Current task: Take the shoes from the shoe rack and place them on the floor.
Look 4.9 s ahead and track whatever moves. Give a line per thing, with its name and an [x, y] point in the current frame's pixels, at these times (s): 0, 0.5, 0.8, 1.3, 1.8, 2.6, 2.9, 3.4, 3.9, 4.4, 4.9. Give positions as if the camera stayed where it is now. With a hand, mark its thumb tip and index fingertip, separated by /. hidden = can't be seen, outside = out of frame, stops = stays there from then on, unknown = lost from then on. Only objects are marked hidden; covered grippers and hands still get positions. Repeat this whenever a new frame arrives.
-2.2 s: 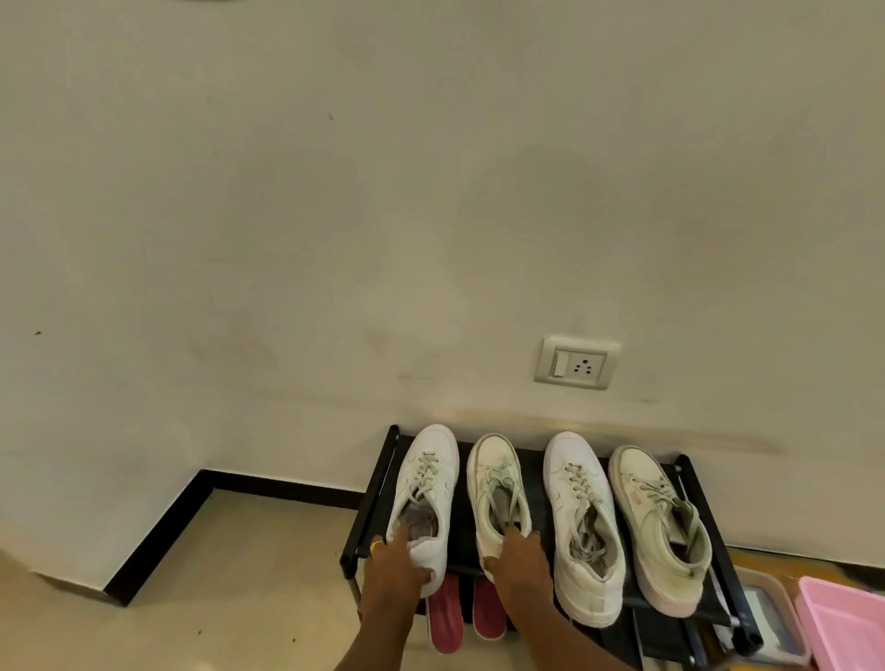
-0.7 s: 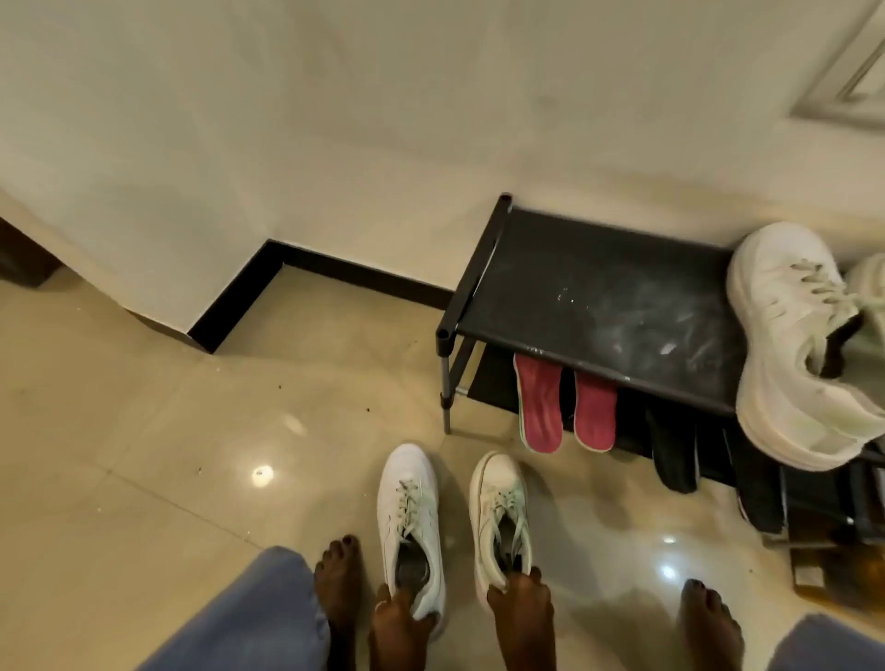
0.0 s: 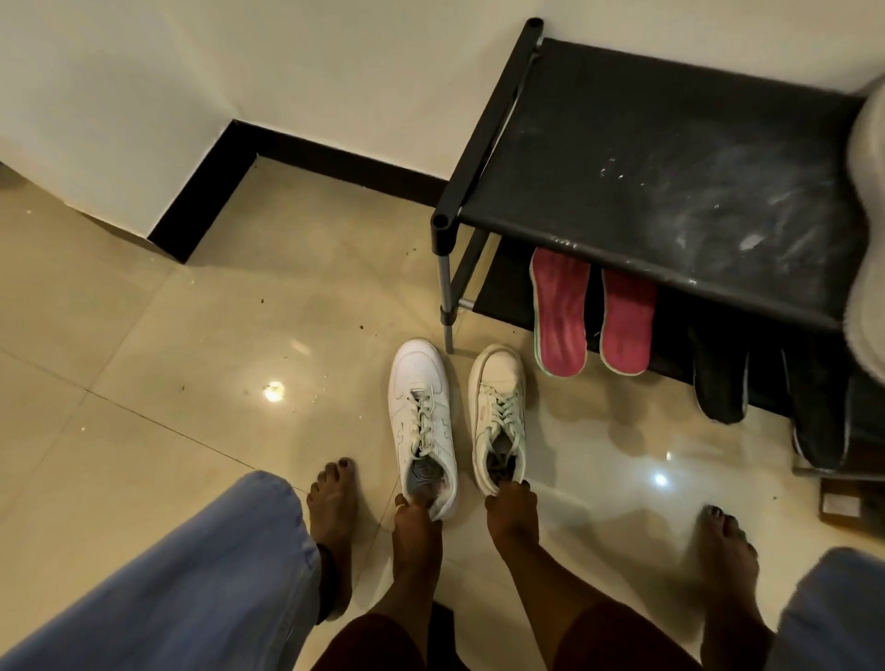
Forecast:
cream sneaker: [498, 418] [518, 436] stops
white sneaker: [868, 235] [868, 235] [868, 235] outside outside [687, 628] [625, 549] [612, 444] [610, 436] [622, 449] [622, 449]
cream sneaker: outside outside outside outside outside [784, 652] [707, 575] [675, 467] [667, 461] stops
pink insole: [559, 310] [559, 310] [559, 310] [559, 310] [559, 310] [559, 310] [559, 310] [559, 310] [559, 310] [559, 310] [559, 290]
left hand: [435, 518]/[429, 492] [568, 515]/[551, 464] outside outside outside outside [642, 658]/[612, 589] [617, 530]/[592, 501] [600, 515]/[601, 491] [615, 372]/[600, 356] [576, 294]/[541, 287]
right hand: [494, 491]/[502, 481] [645, 504]/[675, 460] outside outside outside outside outside/[722, 661] [673, 537]/[676, 538] [668, 539]/[671, 528] [645, 423]/[645, 415] [636, 299]/[632, 301]

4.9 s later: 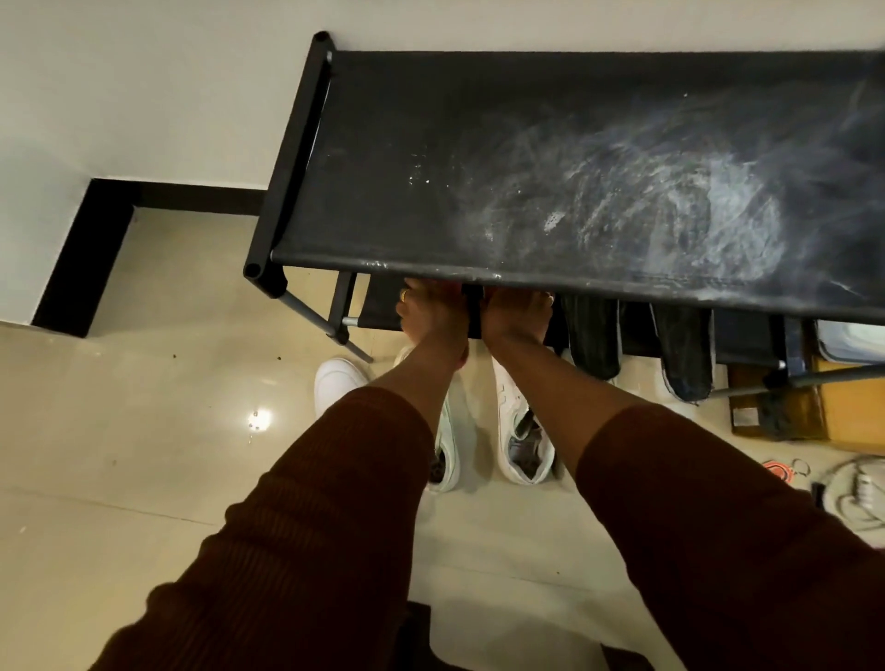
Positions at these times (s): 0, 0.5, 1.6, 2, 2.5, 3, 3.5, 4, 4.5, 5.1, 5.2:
pink insole: [434, 286] hidden [438, 607] [436, 566] [438, 577] [471, 612] [513, 657] stops
pink insole: [509, 292] hidden [500, 567] [494, 546] [494, 560] [532, 595] stops
black insole: [593, 335] [593, 335] [593, 335] [593, 335] [593, 335] [593, 335] [603, 289] [613, 362] [667, 558] [646, 550] [642, 547]
black insole: [683, 350] [683, 350] [683, 350] [683, 350] [683, 350] [683, 350] [678, 293] [705, 361] [741, 562] [693, 565] [690, 564]
left hand: [450, 287]/[420, 286] [458, 296]/[421, 284] [480, 637]/[412, 594] [469, 577]/[420, 576] [475, 574]/[423, 535] [590, 393]/[541, 361] [631, 325]/[558, 270] [646, 424]/[557, 369] [689, 651]/[610, 559] [649, 615]/[596, 533] [645, 610]/[600, 533]
right hand: [503, 280]/[506, 280] [500, 298]/[515, 288] [503, 643]/[528, 611] [489, 595]/[519, 572] [522, 574]/[531, 557] [668, 440]/[688, 430] [658, 327]/[701, 305] [673, 434]/[732, 411] [691, 652]/[764, 646] [653, 619]/[701, 625] [647, 612]/[695, 622]

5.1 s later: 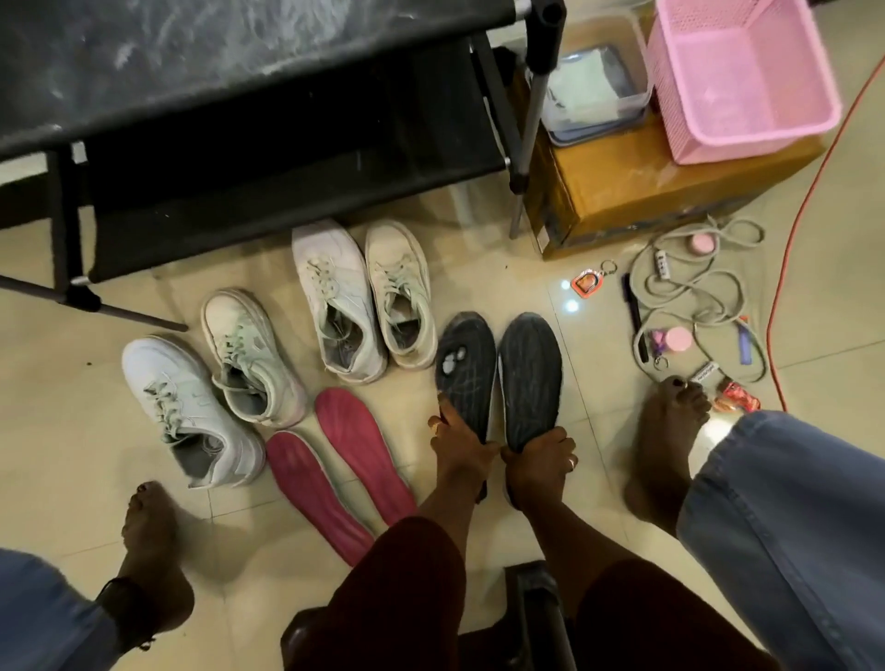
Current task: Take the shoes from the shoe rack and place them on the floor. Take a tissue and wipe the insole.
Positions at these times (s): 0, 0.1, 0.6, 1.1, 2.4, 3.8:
black insole: [466, 387] [465, 388] [463, 387] [464, 387] [465, 432] [465, 432]
white tissue: [578, 89] [578, 89] [578, 89] [578, 89] [573, 73] [609, 46]
left hand: [498, 445]/[437, 397] [497, 443]/[445, 396] [493, 442]/[448, 406] [500, 444]/[453, 409] [578, 151]/[576, 89] [576, 163]/[587, 102]
right hand: [504, 448]/[549, 436] [501, 445]/[547, 436] [498, 443]/[543, 436] [525, 428]/[555, 415] [618, 61]/[621, 43] [635, 45]/[632, 20]

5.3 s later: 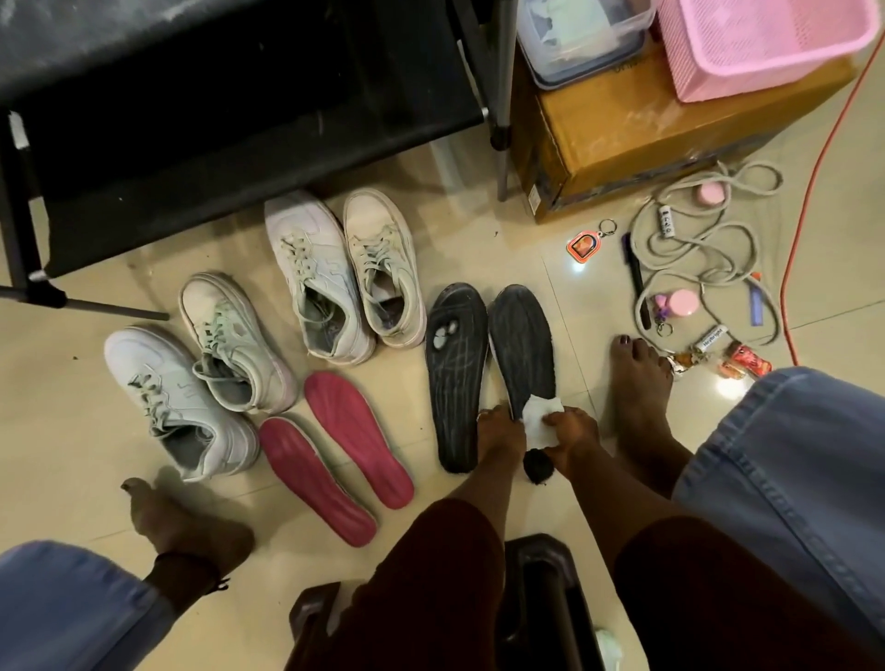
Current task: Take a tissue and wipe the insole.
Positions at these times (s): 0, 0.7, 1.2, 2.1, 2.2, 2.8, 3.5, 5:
black insole: [524, 371] [413, 378] hidden hidden hidden hidden hidden hidden
white tissue: [541, 421] [470, 424] hidden hidden hidden hidden hidden hidden
left hand: [515, 412]/[503, 413] [406, 393]/[482, 377] unknown
right hand: [542, 421]/[546, 412] [465, 413]/[460, 380] unknown

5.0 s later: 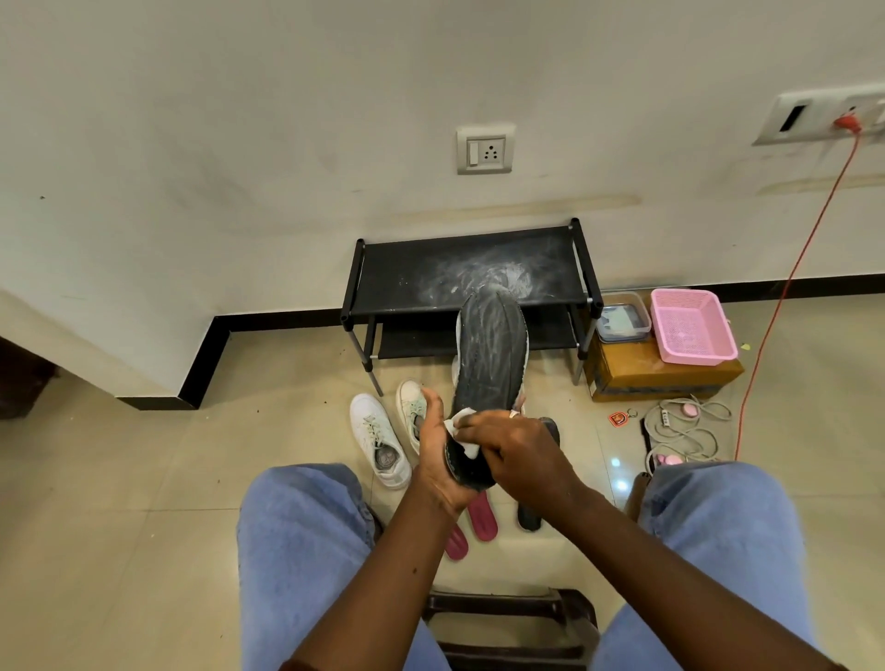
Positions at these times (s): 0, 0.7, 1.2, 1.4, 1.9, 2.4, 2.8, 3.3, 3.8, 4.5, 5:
black insole: [488, 380] [476, 389] [478, 389] [474, 380] [473, 377] [457, 371] [476, 382] [455, 396] [471, 399] [463, 389] [480, 402]
white tissue: [462, 429] [460, 436] [492, 399] [488, 423] [495, 393] [474, 452] [474, 387] [444, 467] [456, 425] [464, 429] [472, 399]
left hand: [433, 382]/[508, 401] [439, 387]/[500, 405] [456, 398]/[508, 403] [450, 389]/[503, 399] [449, 389]/[503, 392] [434, 381]/[477, 380] [444, 387]/[489, 388] [438, 396]/[478, 401] [443, 407]/[488, 409] [442, 393]/[492, 394] [454, 397]/[505, 402]
right hand: [474, 446]/[458, 432] [473, 467]/[455, 445] [500, 414]/[488, 379] [499, 468]/[486, 431] [509, 417]/[493, 377] [485, 474]/[463, 463] [490, 394]/[474, 371] [466, 505]/[440, 477] [464, 427]/[449, 425] [466, 457]/[448, 440] [480, 421]/[463, 407]

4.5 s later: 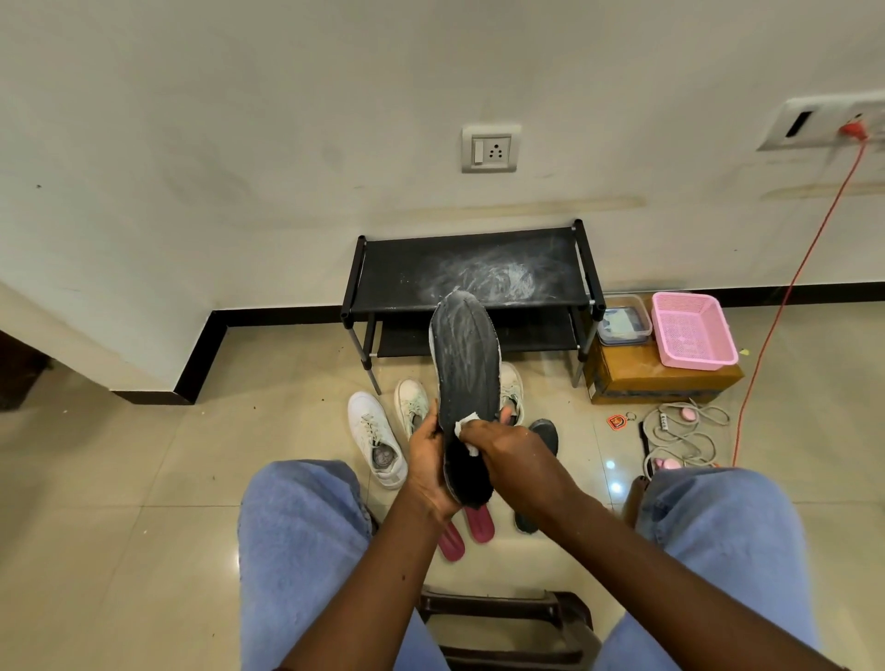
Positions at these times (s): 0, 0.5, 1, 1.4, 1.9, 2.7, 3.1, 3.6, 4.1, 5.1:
black insole: [466, 390] [483, 403] [483, 402] [491, 411] [472, 407] [460, 429] [464, 435] [470, 432] [477, 440] [485, 446]
white tissue: [467, 430] [475, 400] [458, 432] [463, 372] [465, 446] [470, 434] [474, 419] [484, 400] [483, 395] [483, 364]
left hand: [445, 393]/[495, 396] [457, 398]/[509, 404] [443, 402]/[492, 422] [464, 401]/[512, 411] [451, 396]/[497, 418] [445, 377]/[489, 381] [461, 399]/[476, 387] [459, 397]/[474, 383] [469, 385]/[496, 380] [474, 382]/[509, 376]
right hand: [468, 459]/[451, 442] [483, 422]/[466, 408] [470, 453]/[451, 440] [480, 378]/[458, 364] [474, 465]/[453, 447] [472, 443]/[465, 421] [481, 427]/[467, 406] [492, 416]/[478, 391] [492, 407]/[480, 388] [493, 371]/[479, 365]

